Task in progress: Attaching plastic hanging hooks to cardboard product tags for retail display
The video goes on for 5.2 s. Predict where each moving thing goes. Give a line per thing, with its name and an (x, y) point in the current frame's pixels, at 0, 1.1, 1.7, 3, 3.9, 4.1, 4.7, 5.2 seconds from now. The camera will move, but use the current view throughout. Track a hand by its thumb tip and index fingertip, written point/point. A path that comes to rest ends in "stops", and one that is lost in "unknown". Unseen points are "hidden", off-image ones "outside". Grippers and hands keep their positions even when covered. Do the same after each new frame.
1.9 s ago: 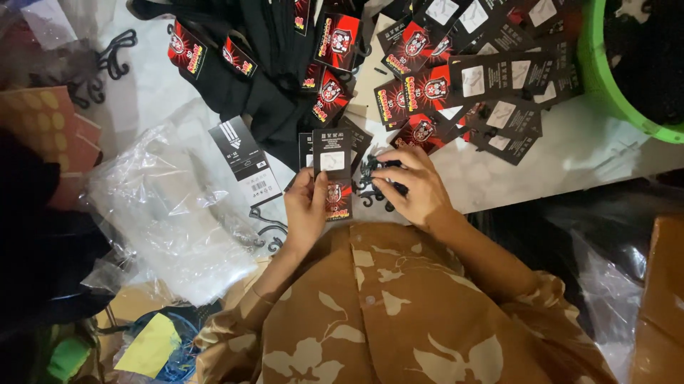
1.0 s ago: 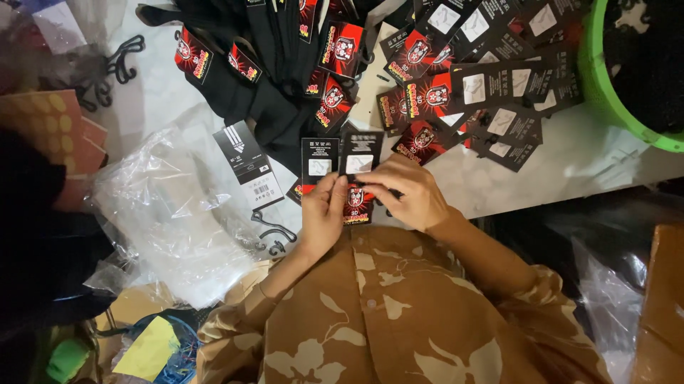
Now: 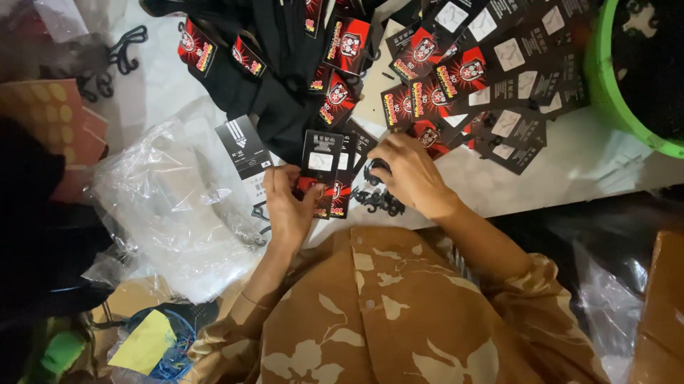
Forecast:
red and black cardboard tag: (318, 174) (331, 170) (338, 170) (470, 86) stops
red and black cardboard tag: (341, 177) hidden hidden (335, 164) (363, 177) (365, 175) (367, 180) (363, 185)
small black plastic hook: (376, 167) (377, 170) (336, 173) hidden hidden hidden hidden hidden
small black plastic hook: hidden hidden hidden (370, 185) (357, 180) (357, 179) (360, 182) (365, 178)
left hand: (322, 189)/(298, 173) (321, 169)/(316, 179) (327, 175)/(331, 176) (328, 179)/(337, 173) (352, 184)/(358, 184) (355, 188)/(360, 180) (353, 190)/(362, 182) (362, 185)/(372, 168)
right hand: (371, 167)/(371, 155) (358, 164)/(354, 153) (346, 172)/(338, 168) (365, 187)/(359, 181) (360, 179)/(357, 175) (362, 176)/(360, 174) (369, 178)/(368, 182) (372, 173)/(373, 174)

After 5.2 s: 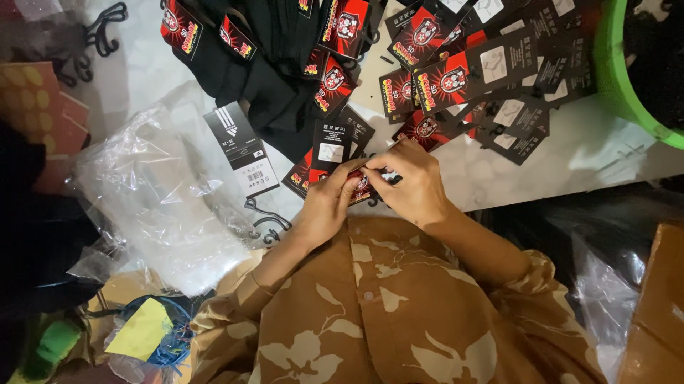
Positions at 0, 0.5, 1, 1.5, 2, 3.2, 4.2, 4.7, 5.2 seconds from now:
red and black cardboard tag: (359, 176) (366, 171) (369, 138) (383, 105) (457, 20) stops
red and black cardboard tag: (329, 162) (329, 162) (329, 162) (329, 162) (327, 156) (349, 138) outside stops
small black plastic hook: (361, 169) (361, 162) (357, 143) hidden hidden hidden hidden hidden hidden
left hand: (358, 176)/(369, 158) (360, 173)/(368, 155) (354, 154)/(363, 142) (337, 147)/(342, 127) (322, 175)/(306, 164) (334, 153)/(346, 145) (318, 157)/(316, 162) (320, 152)/(312, 175) (331, 158)/(320, 173)
right hand: (369, 163)/(370, 165) (372, 162)/(373, 159) (369, 137)/(370, 136) (396, 113)/(399, 110) (360, 171)/(359, 160) (353, 142)/(349, 140) (343, 193)/(327, 174) (346, 151)/(340, 146) (345, 137)/(337, 129)

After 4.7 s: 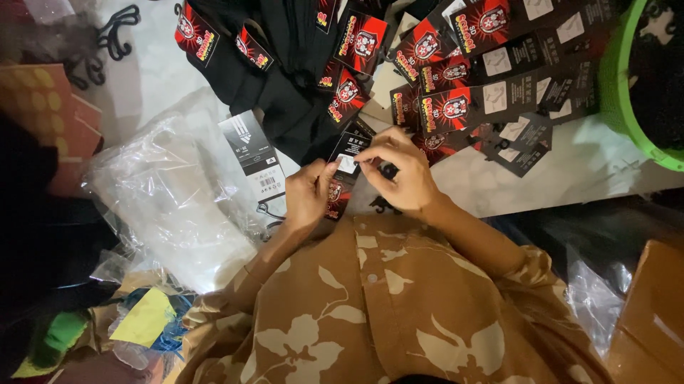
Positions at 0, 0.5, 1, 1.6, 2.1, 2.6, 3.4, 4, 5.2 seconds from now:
red and black cardboard tag: (343, 174) (347, 176) (346, 175) (355, 170) (364, 172) (366, 168) (477, 50) (477, 50) hidden
red and black cardboard tag: hidden hidden hidden hidden hidden hidden (345, 151) (369, 160) (457, 81)
left hand: (336, 163)/(327, 184) (347, 169)/(334, 183) (344, 170)/(332, 186) (344, 172)/(342, 165) (344, 175)/(348, 179) (352, 176)/(353, 185) (342, 167)/(342, 167) (362, 181)/(364, 159) (323, 160)/(317, 163)
right hand: (363, 165)/(358, 160) (364, 153)/(356, 145) (373, 146)/(368, 139) (388, 138)/(386, 130) (387, 134)/(382, 131) (362, 171)/(361, 172) (376, 169)/(375, 167) (368, 161)/(369, 157) (382, 153)/(374, 152)

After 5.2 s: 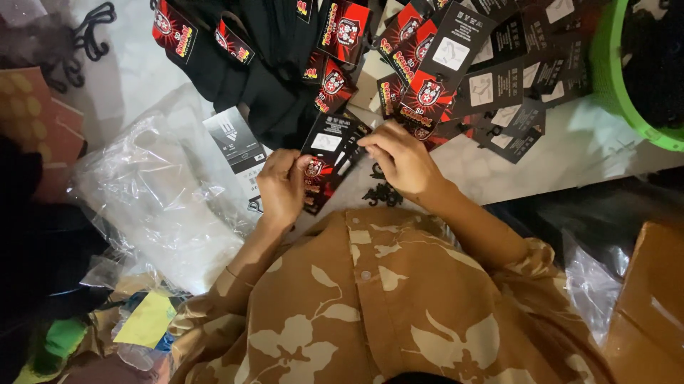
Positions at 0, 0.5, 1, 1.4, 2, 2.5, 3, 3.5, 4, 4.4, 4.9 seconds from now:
red and black cardboard tag: (322, 155) (336, 155) (353, 157) (359, 163) (476, 60) (476, 60) (476, 60) (476, 60) (476, 60) (476, 60) hidden
red and black cardboard tag: hidden hidden hidden hidden (320, 165) (331, 169) (339, 169) (335, 159) (352, 168) (357, 173) (459, 50)
left hand: (311, 156)/(305, 160) (325, 165)/(332, 162) (340, 171)/(350, 161) (340, 168)/(353, 154) (317, 168)/(303, 160) (322, 161)/(316, 172) (334, 163)/(340, 165) (327, 161)/(342, 154) (328, 165)/(345, 168) (339, 156)/(349, 177) (328, 164)/(299, 118)
right hand: (370, 146)/(362, 146) (343, 155)/(337, 153) (352, 164)/(344, 162) (355, 165)/(352, 164) (370, 170)/(368, 161) (367, 159)/(359, 152) (354, 150)/(348, 141) (352, 162)/(350, 149) (346, 170)/(345, 163) (353, 172)/(348, 176) (391, 170)/(390, 158)

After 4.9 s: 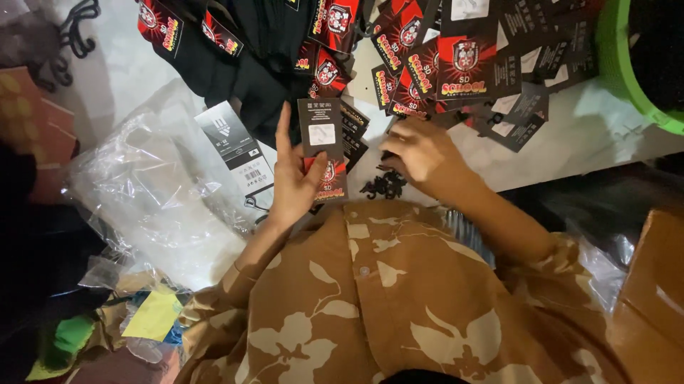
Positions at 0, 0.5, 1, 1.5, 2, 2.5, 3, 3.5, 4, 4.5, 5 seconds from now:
red and black cardboard tag: (323, 149) (332, 149) (342, 154) (356, 159) (402, 102) (401, 74) stops
red and black cardboard tag: hidden hidden hidden hidden hidden (329, 173) (325, 162) (319, 159) (324, 156) (343, 166) (345, 167)
left hand: (323, 158)/(292, 112) (328, 157)/(331, 154) (335, 161)/(337, 167) (349, 175)/(349, 159) (336, 159)/(343, 149) (333, 198)/(310, 155) (319, 162)/(310, 166) (312, 156)/(315, 162) (314, 159)/(322, 162) (334, 165)/(339, 169) (337, 169)/(346, 168)
right hand: (389, 163)/(387, 151) (383, 173)/(388, 158) (363, 161)/(361, 158) (357, 160)/(356, 161) (403, 123)/(409, 113) (372, 197)/(366, 179) (360, 182)/(360, 180) (377, 171)/(372, 173) (361, 190)/(356, 177) (357, 172)/(363, 172) (354, 168)/(356, 165)

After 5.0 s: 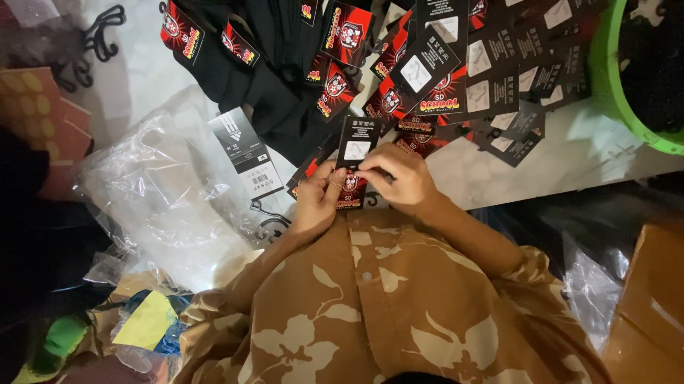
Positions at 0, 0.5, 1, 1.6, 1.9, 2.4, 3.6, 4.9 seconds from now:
red and black cardboard tag: (354, 163) (411, 104) (393, 88) stops
red and black cardboard tag: hidden hidden (331, 170) (333, 162) (334, 158) (348, 168) (537, 46) (537, 46)
red and black cardboard tag: hidden hidden hidden hidden hidden hidden (325, 167) (344, 160)
left hand: (343, 172)/(351, 172) (345, 170)/(348, 156) (325, 172)/(315, 163) (319, 162)/(313, 173) (323, 157)/(325, 150) (334, 165)/(347, 161) (323, 167)/(312, 159) (341, 165)/(340, 166)
right hand: (359, 171)/(361, 168) (402, 132)/(419, 124) (374, 170)/(372, 168) (355, 161)/(345, 150) (352, 160)/(343, 152) (347, 169)/(341, 169) (384, 177)/(380, 167) (374, 170)/(370, 171)

